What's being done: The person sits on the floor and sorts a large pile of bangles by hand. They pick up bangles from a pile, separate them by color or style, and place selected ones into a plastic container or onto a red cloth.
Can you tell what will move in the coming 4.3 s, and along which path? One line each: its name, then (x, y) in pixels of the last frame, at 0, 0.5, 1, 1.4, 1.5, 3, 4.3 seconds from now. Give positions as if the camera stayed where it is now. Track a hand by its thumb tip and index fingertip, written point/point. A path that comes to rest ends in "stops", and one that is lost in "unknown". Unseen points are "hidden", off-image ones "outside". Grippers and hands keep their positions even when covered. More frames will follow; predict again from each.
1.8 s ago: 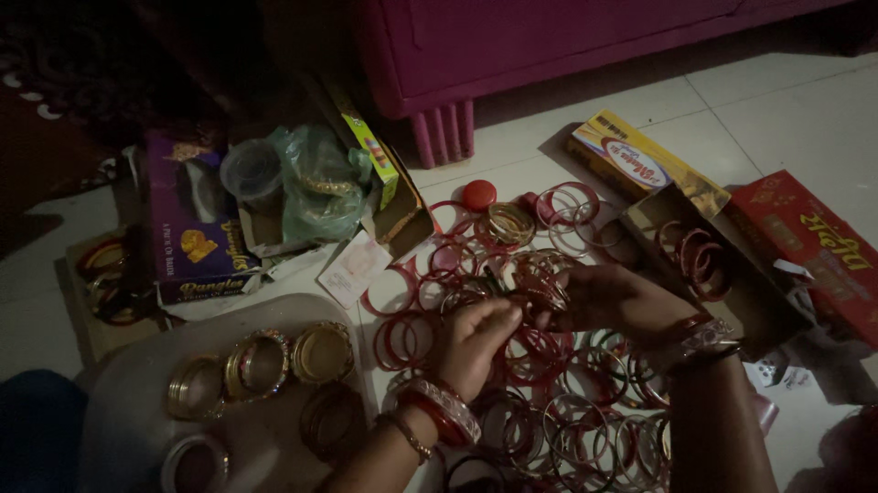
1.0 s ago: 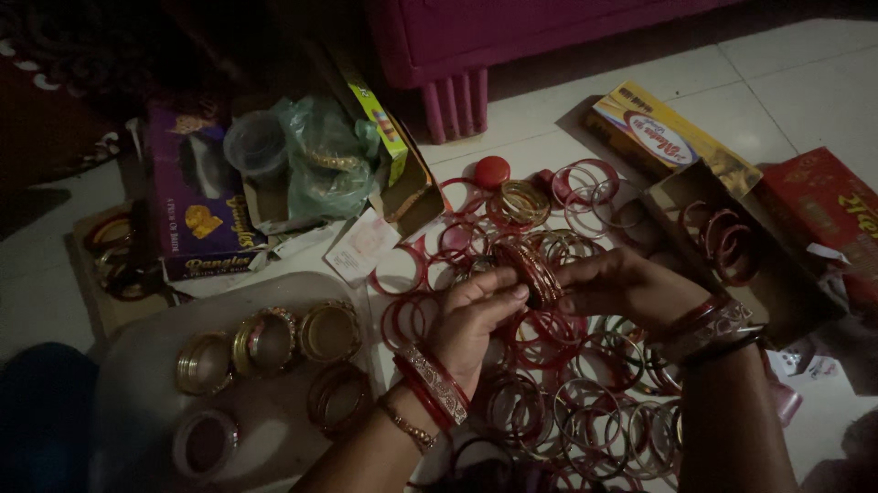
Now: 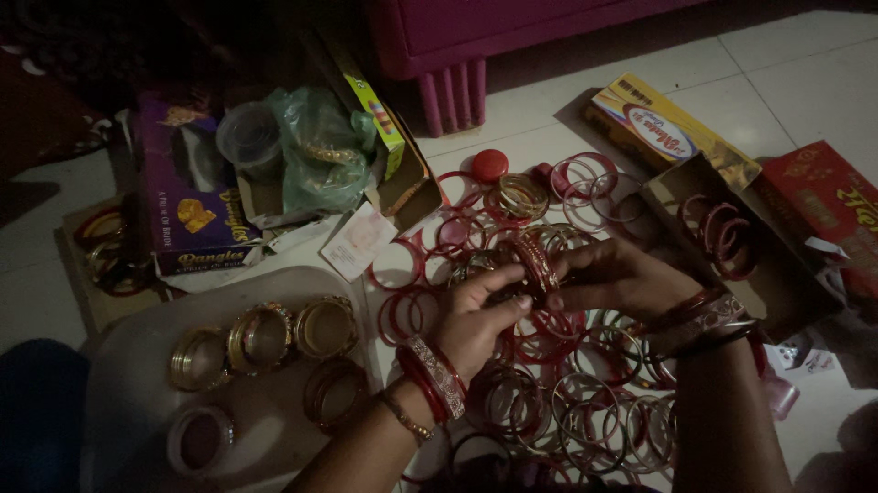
red and gold bangle stack: (532, 267) (539, 253) (550, 247) (548, 255) (548, 253) (539, 260) (677, 217)
left hand: (528, 299)/(528, 271) (528, 275)/(531, 264) (526, 276)/(527, 284) (525, 280)/(536, 275) (526, 281)/(534, 275) (534, 287)/(546, 271) (538, 272)/(552, 273)
right hand: (558, 304)/(547, 297) (572, 283)/(569, 269) (583, 284)/(574, 275) (586, 283)/(575, 274) (587, 285)/(577, 275) (574, 299)/(554, 281) (680, 266)/(668, 244)

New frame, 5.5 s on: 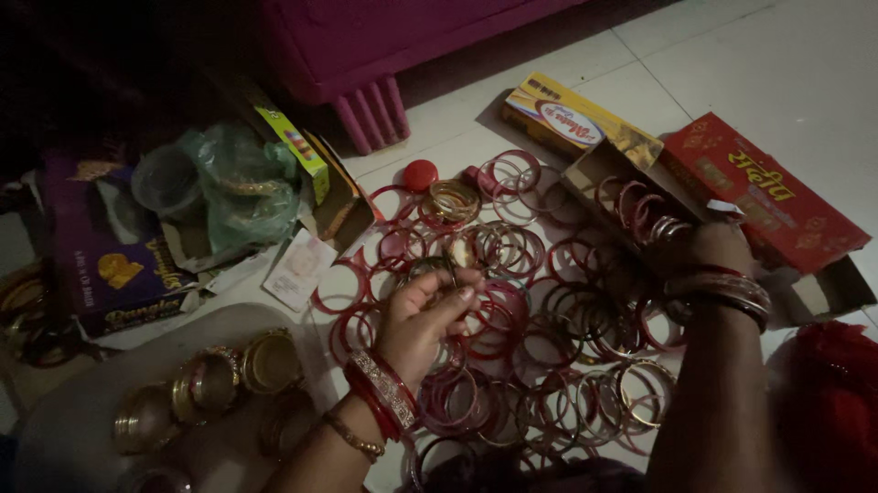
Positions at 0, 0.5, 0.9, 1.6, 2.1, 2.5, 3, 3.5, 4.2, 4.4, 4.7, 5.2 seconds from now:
gold bangle bunch: (453, 201) (453, 201) (453, 201) (453, 201) (455, 197) (449, 217) (457, 240) (476, 245) (421, 284) (414, 300) (410, 296) (401, 267)
shiny metallic bangle bunch: (505, 249) (505, 249) (488, 242) (503, 248) (509, 220) (522, 210) (520, 212) (494, 234) (534, 246) (520, 239) (521, 253) hidden
left hand: (466, 288)/(476, 277) (418, 299)/(427, 285) (414, 340)/(412, 324) (420, 316)/(416, 288) (449, 236)/(461, 194) (451, 246)/(447, 234) (472, 269)/(472, 256) (490, 282)/(484, 268) (438, 310)/(423, 299) (435, 334)/(424, 316) (432, 325)/(425, 313) (409, 287)/(399, 275)
right hand: (671, 240)/(683, 237) (546, 239)/(539, 225) (505, 270)/(490, 254) (532, 239)/(521, 249) (525, 222)/(516, 194) (532, 215)/(527, 189) (536, 214)/(526, 189) (514, 234)/(502, 200) (528, 266)/(528, 231) (534, 270)/(528, 257) (523, 250)/(535, 242) (478, 276)/(466, 274)

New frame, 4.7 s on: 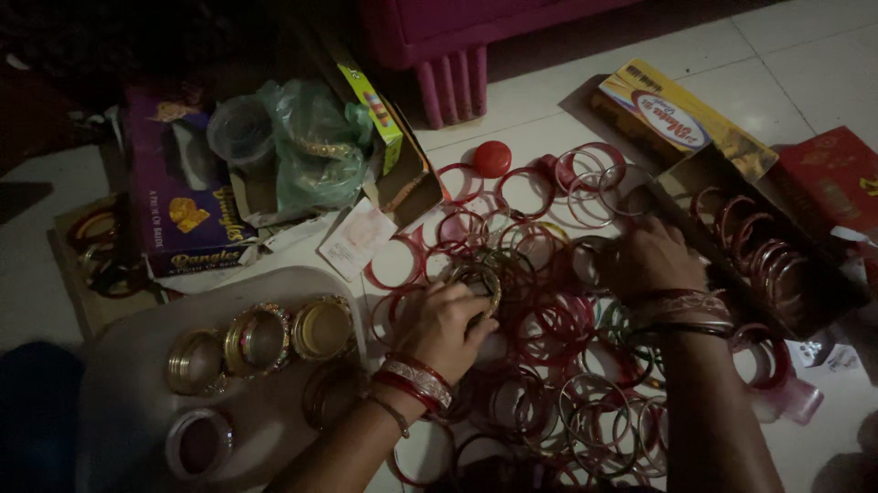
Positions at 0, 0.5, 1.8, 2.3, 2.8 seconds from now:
gold bangle bunch: (477, 289) (472, 257) (471, 282) (473, 237) (474, 250)
shiny metallic bangle bunch: (598, 260) hidden (594, 262) (577, 266) (596, 266)
left hand: (494, 322)/(487, 308) (475, 278)/(465, 263) (489, 337)/(502, 328) (488, 269)/(482, 244) (493, 290)/(486, 257)
right hand: (598, 257)/(612, 250) (548, 278)/(533, 273) (586, 270)/(596, 235) (578, 290)/(549, 280) (649, 258)/(646, 232)

